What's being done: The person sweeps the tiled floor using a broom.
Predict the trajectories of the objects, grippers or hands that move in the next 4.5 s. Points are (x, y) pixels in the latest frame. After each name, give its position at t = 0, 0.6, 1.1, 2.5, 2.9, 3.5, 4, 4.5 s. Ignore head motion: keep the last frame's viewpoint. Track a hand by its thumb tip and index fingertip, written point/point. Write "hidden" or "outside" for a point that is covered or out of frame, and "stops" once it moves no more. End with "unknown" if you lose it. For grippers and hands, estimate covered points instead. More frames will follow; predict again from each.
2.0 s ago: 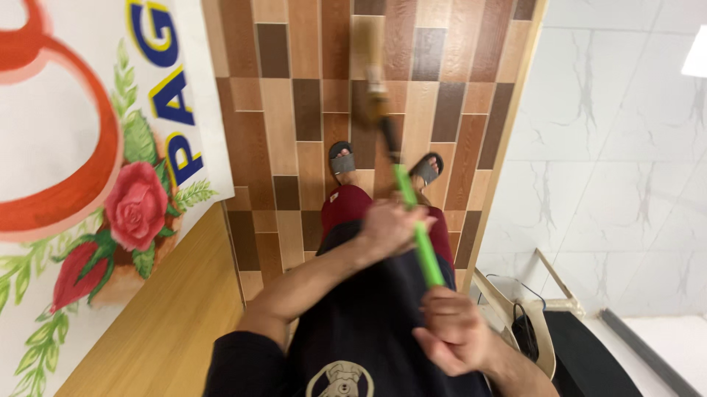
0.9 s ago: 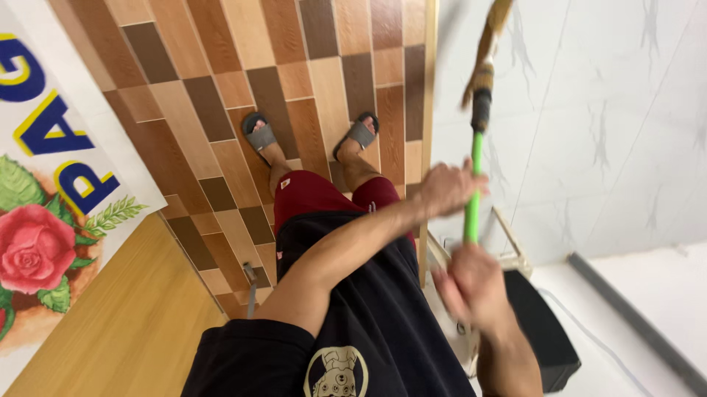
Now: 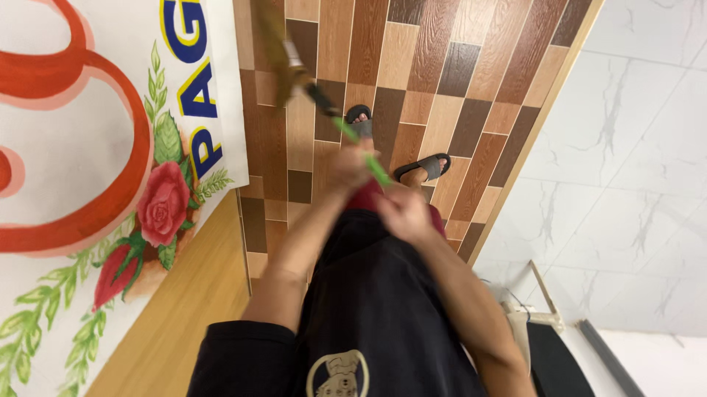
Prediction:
straw broom with green handle: (337, 120) (455, 161) (449, 112) (278, 14) (421, 38) (361, 13) (624, 45) outside
left hand: (383, 155)/(376, 157) (462, 222)/(446, 216) (465, 150)/(457, 142) (340, 69)/(318, 72) (446, 102)/(439, 99) (396, 71)/(375, 61) (627, 114)/(598, 101) (666, 122)/(644, 106)
right hand: (381, 201)/(386, 206) (454, 322)/(474, 340) (499, 197)/(504, 205) (330, 102)/(353, 118) (431, 135)/(431, 155) (409, 107)/(430, 122) (686, 144)/(680, 172) outside

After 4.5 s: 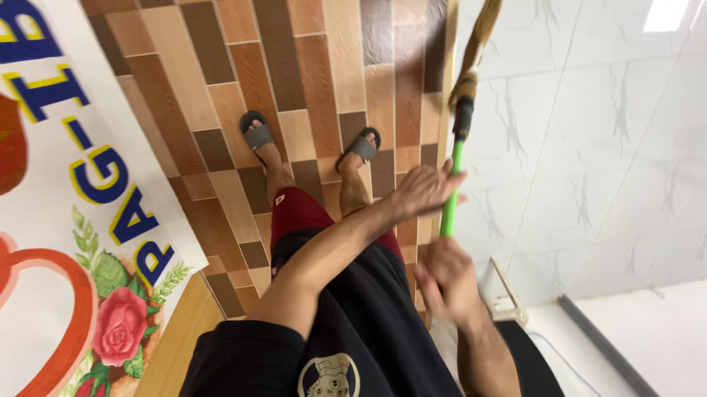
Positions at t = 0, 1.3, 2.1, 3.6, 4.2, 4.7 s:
straw broom with green handle: (458, 141) (204, 118) (369, 32) outside outside outside
left hand: (462, 196)/(450, 181) (270, 174)/(257, 146) (412, 94)/(393, 73) (248, 30)/(234, 15) (160, 16)/(142, 0) (423, 3)/outside
right hand: (421, 267)/(426, 279) (167, 280)/(179, 288) (399, 128)/(401, 144) (142, 49)/(147, 70) (59, 26)/(96, 33) (435, 0)/(433, 19)

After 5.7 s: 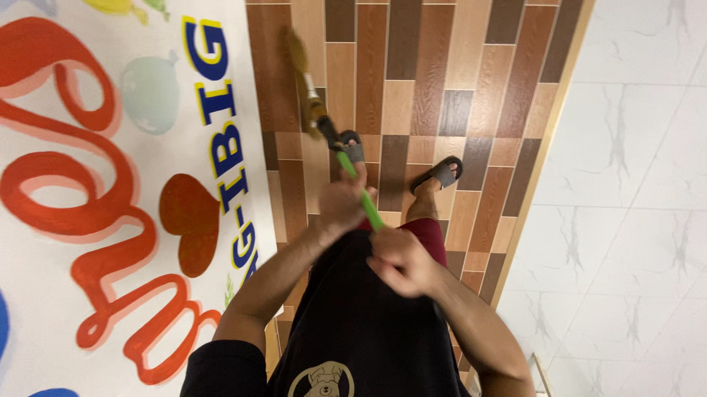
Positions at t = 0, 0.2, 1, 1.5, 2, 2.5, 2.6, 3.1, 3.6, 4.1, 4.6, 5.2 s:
straw broom with green handle: (341, 153) (289, 141) (361, 121) (461, 77) (654, 87) outside outside outside outside outside outside outside
left hand: (376, 190)/(361, 173) (331, 166)/(318, 156) (391, 178)/(380, 159) (480, 123)/(461, 107) (623, 160)/(606, 142) (419, 75)/(397, 62) (362, 52)/(341, 42) (425, 72)/(415, 61) (361, 35)/(347, 20) (472, 14)/(449, 10) (677, 25)/(657, 14) outside
right hand: (375, 262)/(399, 265) (313, 210)/(331, 216) (365, 254)/(391, 263) (503, 165)/(510, 180) (617, 167)/(631, 187) (425, 116)/(456, 127) (354, 76)/(382, 81) (374, 69)/(384, 82) (324, 62)/(358, 66) outside/(505, 10) outside outside

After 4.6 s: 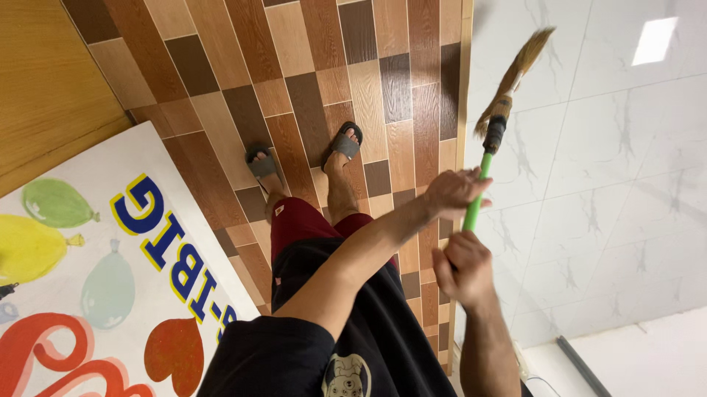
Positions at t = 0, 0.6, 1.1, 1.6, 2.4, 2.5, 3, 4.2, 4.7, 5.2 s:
straw broom with green handle: (487, 154) (133, 156) (210, 114) (109, 126) (472, 40) (480, 41) (108, 23) outside outside outside
left hand: (490, 203)/(480, 185) (220, 183)/(201, 175) (270, 153)/(257, 134) (193, 159)/(179, 152) (472, 109)/(462, 89) (475, 113)/(467, 87) (225, 101)/(206, 90) (159, 41)/(141, 43) (419, 22)/(406, 4) outside
right hand: (440, 253)/(450, 269) (187, 277)/(207, 278) (191, 234)/(205, 246) (134, 252)/(165, 251) (418, 139)/(436, 158) (412, 150)/(433, 169) (90, 193)/(172, 194) (50, 71)/(90, 72) (405, 9)/(408, 33) outside

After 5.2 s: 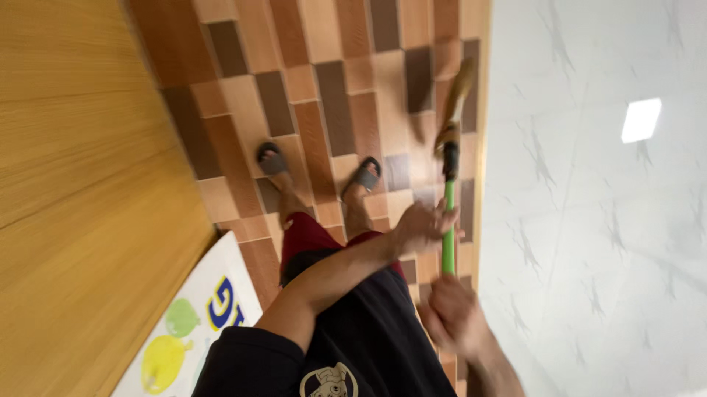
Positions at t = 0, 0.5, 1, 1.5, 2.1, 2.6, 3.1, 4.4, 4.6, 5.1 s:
straw broom with green handle: (450, 183) (188, 162) (295, 141) (200, 125) (431, 80) (284, 24) (165, 15) outside outside outside
left hand: (460, 235)/(459, 208) (255, 181)/(240, 177) (331, 181)/(322, 169) (262, 167)/(250, 159) (446, 136)/(439, 119) (352, 126)/(346, 121) (243, 81)/(234, 82) (503, 62)/(494, 56) (507, 18)/(496, 6) outside
right hand: (421, 301)/(439, 318) (227, 228)/(241, 231) (268, 230)/(278, 247) (228, 208)/(247, 210) (409, 148)/(419, 166) (293, 176)/(344, 173) (188, 70)/(195, 82) (471, 32)/(479, 50) outside outside

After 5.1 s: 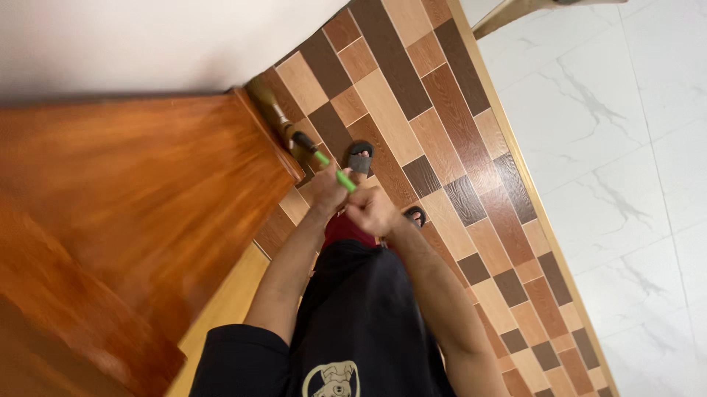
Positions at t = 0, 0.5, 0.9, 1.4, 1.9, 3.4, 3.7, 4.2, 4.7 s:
straw broom with green handle: (317, 154) (416, 108) (346, 150) (461, 235) (528, 240) (440, 90) (487, 163) (432, 327) (387, 290)
left hand: (356, 168)/(343, 167) (434, 163)/(422, 146) (372, 183)/(359, 172) (473, 275)/(476, 267) (518, 276)/(507, 267) (432, 146)/(423, 129) (458, 201)/(459, 181) (375, 328)/(396, 315) (345, 255)/(354, 249)
right hand: (355, 212)/(364, 218) (417, 213)/(424, 225) (373, 220)/(374, 223) (495, 314)/(488, 312) (524, 354)/(530, 365) (443, 178)/(452, 191) (460, 233)/(456, 235) (383, 356)/(375, 348) (384, 293)/(379, 285)

